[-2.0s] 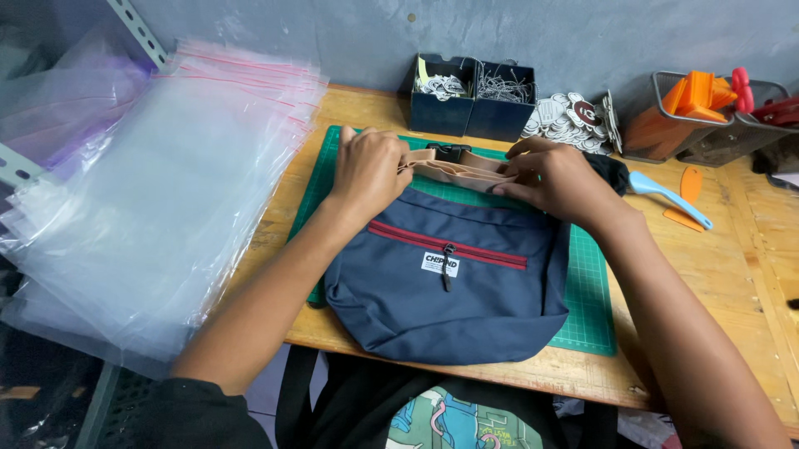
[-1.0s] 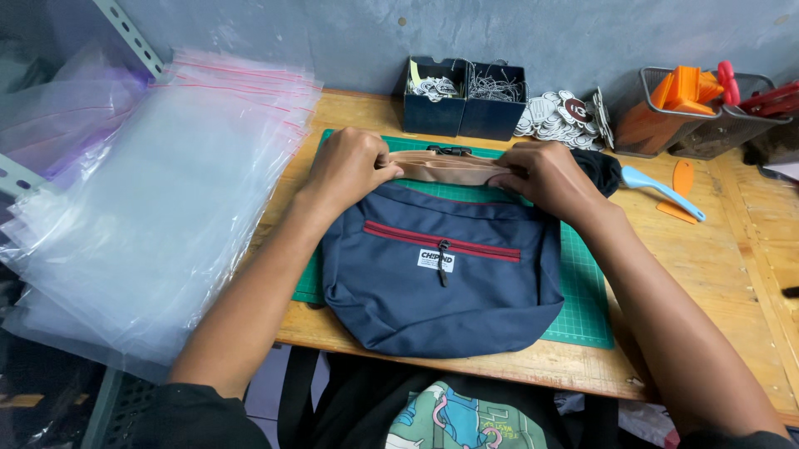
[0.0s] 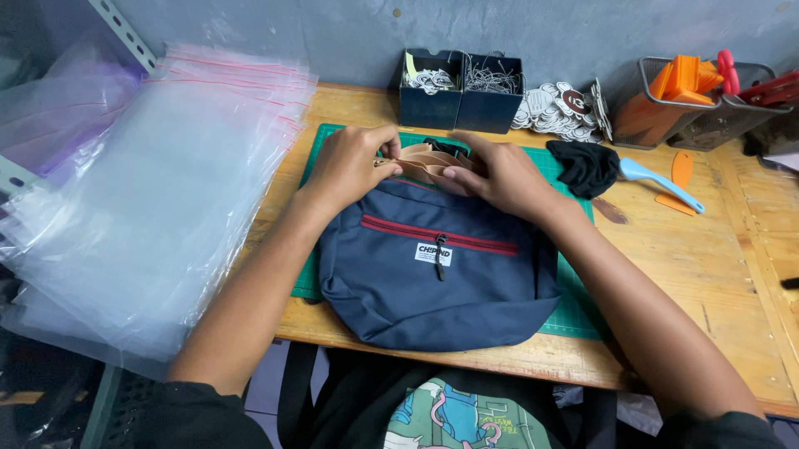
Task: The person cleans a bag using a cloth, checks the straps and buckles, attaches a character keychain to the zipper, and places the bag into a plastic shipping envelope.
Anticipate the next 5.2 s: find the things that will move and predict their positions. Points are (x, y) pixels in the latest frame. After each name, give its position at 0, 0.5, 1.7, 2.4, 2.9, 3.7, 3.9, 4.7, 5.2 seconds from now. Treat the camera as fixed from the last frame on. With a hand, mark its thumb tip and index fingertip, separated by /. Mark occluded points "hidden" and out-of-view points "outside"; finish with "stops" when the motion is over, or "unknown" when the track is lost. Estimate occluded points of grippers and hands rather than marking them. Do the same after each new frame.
navy bag with red zipper: (438, 266) (440, 266) (459, 268) (443, 256) (444, 256) (455, 281) (457, 274) (448, 258) (445, 253)
left hand: (395, 170)/(391, 159) (404, 172)/(402, 159) (451, 170)/(446, 165) (433, 174)/(412, 171) (430, 185)/(410, 178) (454, 203)/(424, 191) (454, 204)/(420, 196) (435, 180)/(400, 174) (432, 181)/(399, 175)
right hand: (447, 177)/(449, 134) (463, 172)/(462, 146) (471, 217)/(476, 215) (497, 225)/(497, 211) (493, 214)/(487, 219) (453, 223)/(458, 221) (453, 202)/(463, 195) (493, 215)/(504, 226) (527, 190)/(519, 192)

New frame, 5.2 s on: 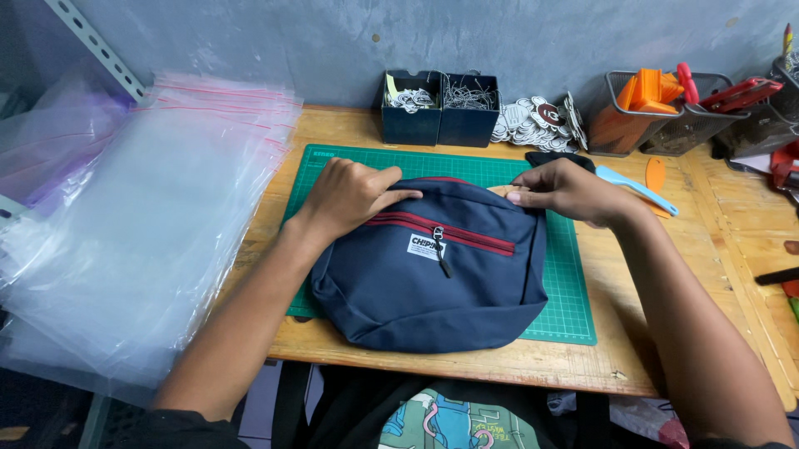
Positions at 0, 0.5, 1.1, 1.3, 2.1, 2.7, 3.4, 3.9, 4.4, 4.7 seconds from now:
navy bag with red zipper: (431, 264) (431, 274) (435, 281) (442, 275) (453, 265) (439, 254) (440, 247) (425, 249) stops
left hand: (415, 195)/(382, 190) (424, 204)/(404, 194) (444, 232)/(419, 216) (456, 223)/(420, 219) (430, 205)/(406, 204) (402, 163)/(378, 181) (390, 145)/(376, 171) (399, 171)/(404, 149) (492, 239)/(497, 208) (489, 242)/(491, 211)
right hand: (507, 199)/(499, 202) (489, 211)/(518, 240) (481, 234)/(476, 231) (486, 235)/(486, 246) (495, 198)/(492, 194) (477, 181)/(481, 192) (481, 176)/(485, 187) (514, 162)/(496, 156) (505, 190)/(507, 181) (510, 199)/(506, 197)

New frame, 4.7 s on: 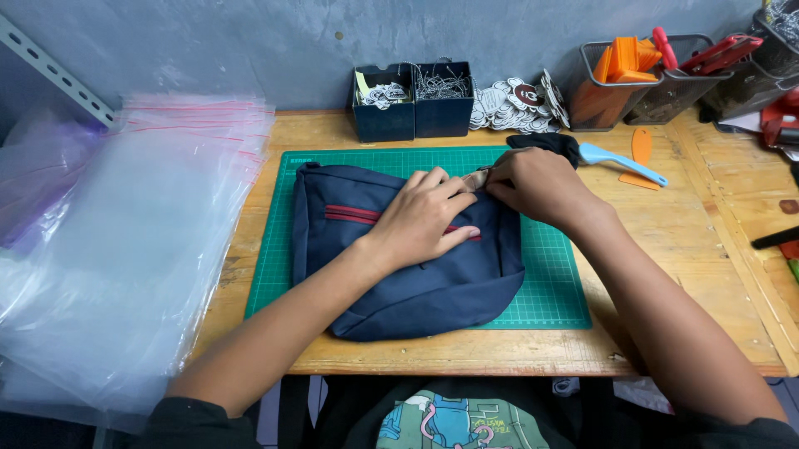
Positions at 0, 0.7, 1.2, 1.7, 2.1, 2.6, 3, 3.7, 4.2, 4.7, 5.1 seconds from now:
thin white tag string: hidden hidden hidden hidden hidden hidden hidden (530, 83) (484, 171) (480, 176) (479, 176)
left hand: (473, 235)/(471, 203) (477, 240)/(479, 213) (456, 190)/(462, 182) (462, 188)/(461, 186) (462, 185)/(460, 166) (469, 187)/(466, 184) (465, 183)/(470, 185) (471, 186)/(472, 182) (469, 184)/(476, 181) (465, 182)/(473, 177) (462, 181)/(470, 176)
right hand: (491, 187)/(488, 186) (481, 204)/(497, 203) (472, 181)/(469, 179) (474, 191)/(476, 186) (467, 183)/(465, 178) (455, 185)/(452, 177) (484, 97)/(482, 73) (520, 78)/(528, 52) (490, 163)/(472, 159) (500, 172)/(481, 166) (495, 176)/(480, 171)

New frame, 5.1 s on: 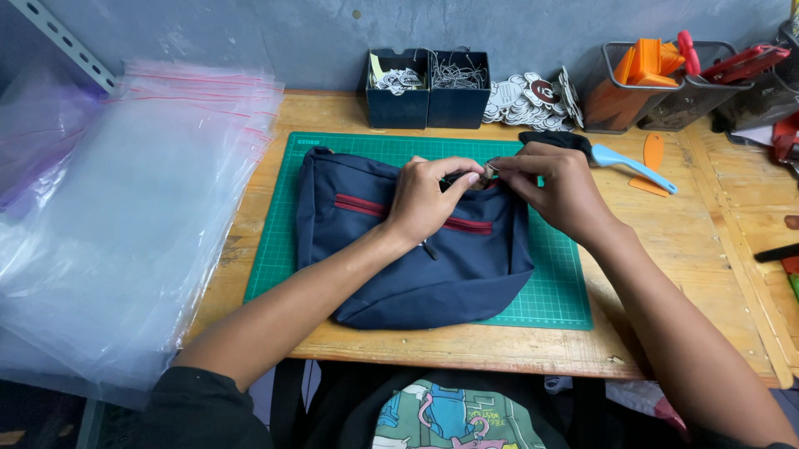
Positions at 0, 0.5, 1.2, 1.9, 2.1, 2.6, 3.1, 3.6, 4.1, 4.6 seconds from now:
left hand: (475, 174)/(483, 169) (475, 175)/(485, 169) (477, 176)/(486, 169) (478, 173)/(484, 167) (479, 173)/(483, 167) (482, 190)/(489, 158) (476, 174)/(469, 150) (462, 160)/(451, 152) (491, 196)/(497, 158) (493, 177)/(498, 179)
right hand: (509, 171)/(494, 164) (503, 168)/(495, 163) (501, 179)/(502, 179) (491, 183)/(492, 179) (489, 182)/(493, 179) (493, 177)/(497, 180) (503, 164)/(497, 155) (497, 166)/(493, 153) (497, 170)/(490, 166) (509, 157)/(509, 155)

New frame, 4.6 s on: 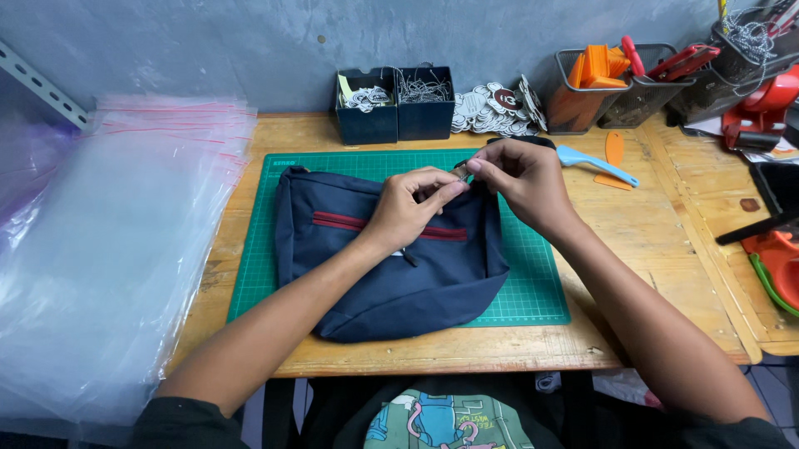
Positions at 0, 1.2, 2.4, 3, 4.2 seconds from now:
brown skull character tag: hidden (496, 94) (481, 188) (485, 192) (481, 196)
left hand: (460, 185)/(465, 187) (454, 180)/(453, 176) (455, 183)/(458, 172) stops
right hand: (473, 165)/(473, 163) (505, 108)/(511, 103) (496, 175)/(480, 144) (503, 175)/(486, 149) (494, 180)/(477, 158)

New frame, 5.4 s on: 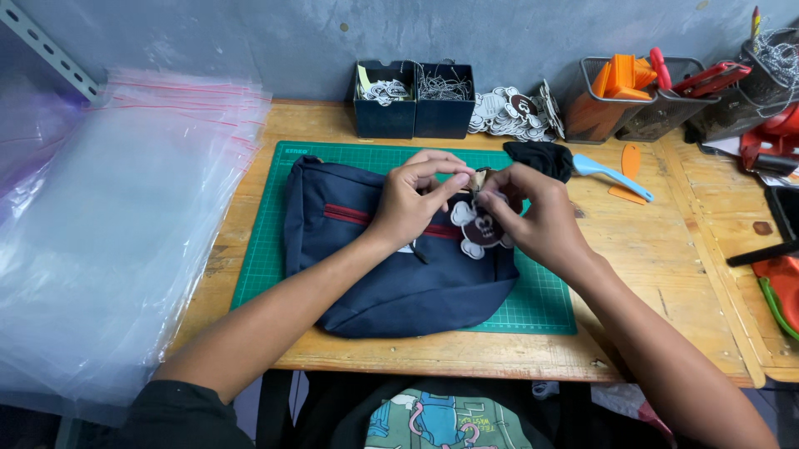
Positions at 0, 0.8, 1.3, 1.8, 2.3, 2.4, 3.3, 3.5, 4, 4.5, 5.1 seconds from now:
left hand: (465, 178)/(469, 168) (473, 185)/(472, 154) (471, 188)/(481, 180) (473, 191)/(481, 181) (474, 192)/(486, 178) (475, 193)/(484, 184) (473, 189)/(478, 190) (470, 185)/(477, 192) (472, 191)/(474, 194) (465, 195)/(462, 159) (470, 198)/(472, 190)
right hand: (484, 196)/(487, 194) (470, 183)/(475, 180) (476, 177)/(482, 175) (473, 180)/(480, 178) (475, 180)/(478, 181) (478, 179)/(480, 181) (482, 184)/(477, 179) (484, 181)/(484, 182) (479, 170)/(484, 172) (470, 175)/(475, 180) (475, 184)/(483, 186)

